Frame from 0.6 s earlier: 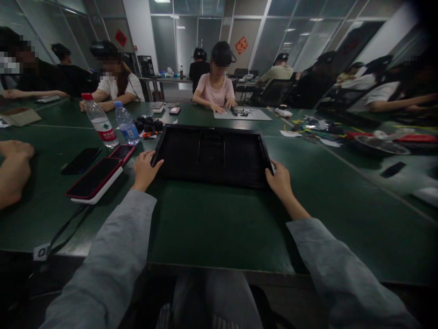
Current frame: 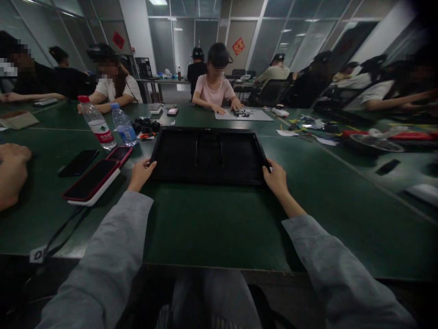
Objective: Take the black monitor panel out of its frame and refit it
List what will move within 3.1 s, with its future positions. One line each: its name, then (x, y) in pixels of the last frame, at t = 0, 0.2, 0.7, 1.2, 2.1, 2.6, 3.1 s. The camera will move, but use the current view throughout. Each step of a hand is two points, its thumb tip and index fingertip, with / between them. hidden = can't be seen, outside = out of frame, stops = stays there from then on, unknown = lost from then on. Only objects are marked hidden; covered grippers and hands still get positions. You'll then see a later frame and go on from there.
right hand: (264, 167)/(263, 159) (265, 167)/(265, 158) (267, 168)/(267, 160) (264, 169)/(264, 159) (263, 168)/(263, 160) (289, 159)/(304, 147) (315, 155)/(334, 142)

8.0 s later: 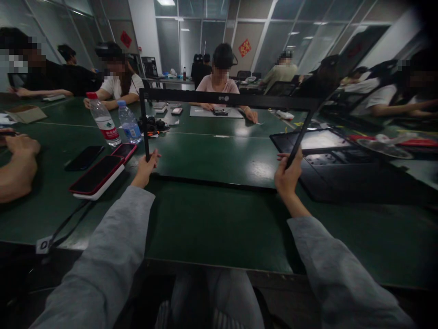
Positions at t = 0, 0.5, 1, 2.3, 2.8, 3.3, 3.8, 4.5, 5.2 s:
black monitor bezel frame: (222, 140) (205, 152) (206, 163) (210, 159) (215, 141) (211, 124) (220, 139) (215, 147) (213, 156)
black monitor panel: (342, 162) (342, 162) (342, 162) (342, 162) (307, 153) (278, 146) (214, 154) (214, 155) (213, 157)
left hand: (160, 148)/(158, 156) (155, 158)/(154, 161) (156, 165)/(154, 165) (176, 177)/(170, 174) (172, 168)/(167, 167) (168, 161)/(161, 161) (172, 166)/(165, 162) (173, 170)/(167, 165) (169, 163)/(163, 155)
right hand: (285, 159)/(297, 143) (260, 167)/(259, 161) (258, 170)/(258, 166) (374, 175)/(421, 188) unknown

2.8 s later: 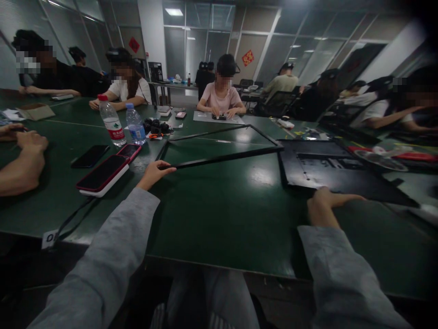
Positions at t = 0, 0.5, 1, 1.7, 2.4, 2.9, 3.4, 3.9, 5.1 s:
black monitor bezel frame: (219, 145) (216, 128) (223, 144) (219, 151) (216, 160) (216, 160) (211, 162) stops
black monitor panel: (305, 161) (280, 153) (217, 157) (217, 158) (216, 161) (216, 161) (211, 162) stops
left hand: (176, 170)/(171, 168) (173, 162)/(166, 162) (176, 167)/(169, 163) (177, 171)/(171, 166) (173, 164)/(168, 157) (166, 162)/(161, 156) (160, 163)/(159, 158) stops

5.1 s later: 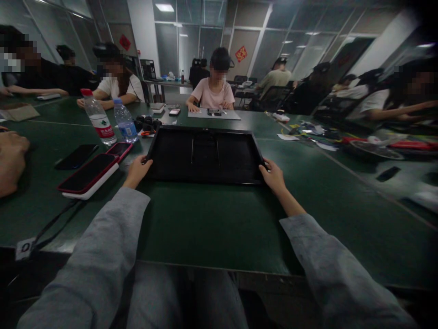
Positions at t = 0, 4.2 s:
left hand: (151, 161)/(150, 157) (148, 155)/(147, 167)
right hand: (258, 165)/(261, 158) (265, 172)/(266, 168)

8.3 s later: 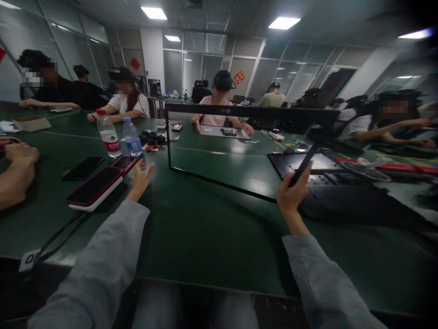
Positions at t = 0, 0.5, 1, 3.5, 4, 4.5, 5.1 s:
black monitor bezel frame: (236, 151) (204, 169) (206, 175) (192, 108) (195, 111) (207, 126) (213, 163)
black monitor panel: (332, 185) (332, 185) (332, 185) (329, 185) (320, 182) (264, 176) (213, 171)
left hand: (153, 164)/(145, 162) (157, 171)/(156, 174) (157, 177)/(155, 179) (158, 164)/(154, 168) (158, 165)/(154, 168) (164, 169)/(158, 170) (176, 181)/(170, 176)
right hand: (287, 175)/(304, 162) (257, 185)/(265, 176) (258, 187)/(256, 181) (355, 206)/(391, 219) (323, 207)/(360, 216) unknown

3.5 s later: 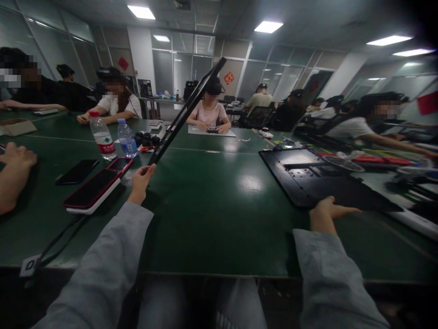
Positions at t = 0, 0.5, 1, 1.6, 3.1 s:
black monitor bezel frame: (188, 110) (191, 112) (203, 127) (210, 162) (202, 171)
black monitor panel: (313, 177) (306, 175) (258, 172) (210, 169) (202, 171)
left hand: (156, 165)/(152, 169) (157, 165)/(152, 169) (163, 170)/(156, 171) (175, 181)/(168, 177) (153, 175)/(151, 174)
right hand: (336, 195)/(365, 204) (309, 198)/(341, 204) unknown

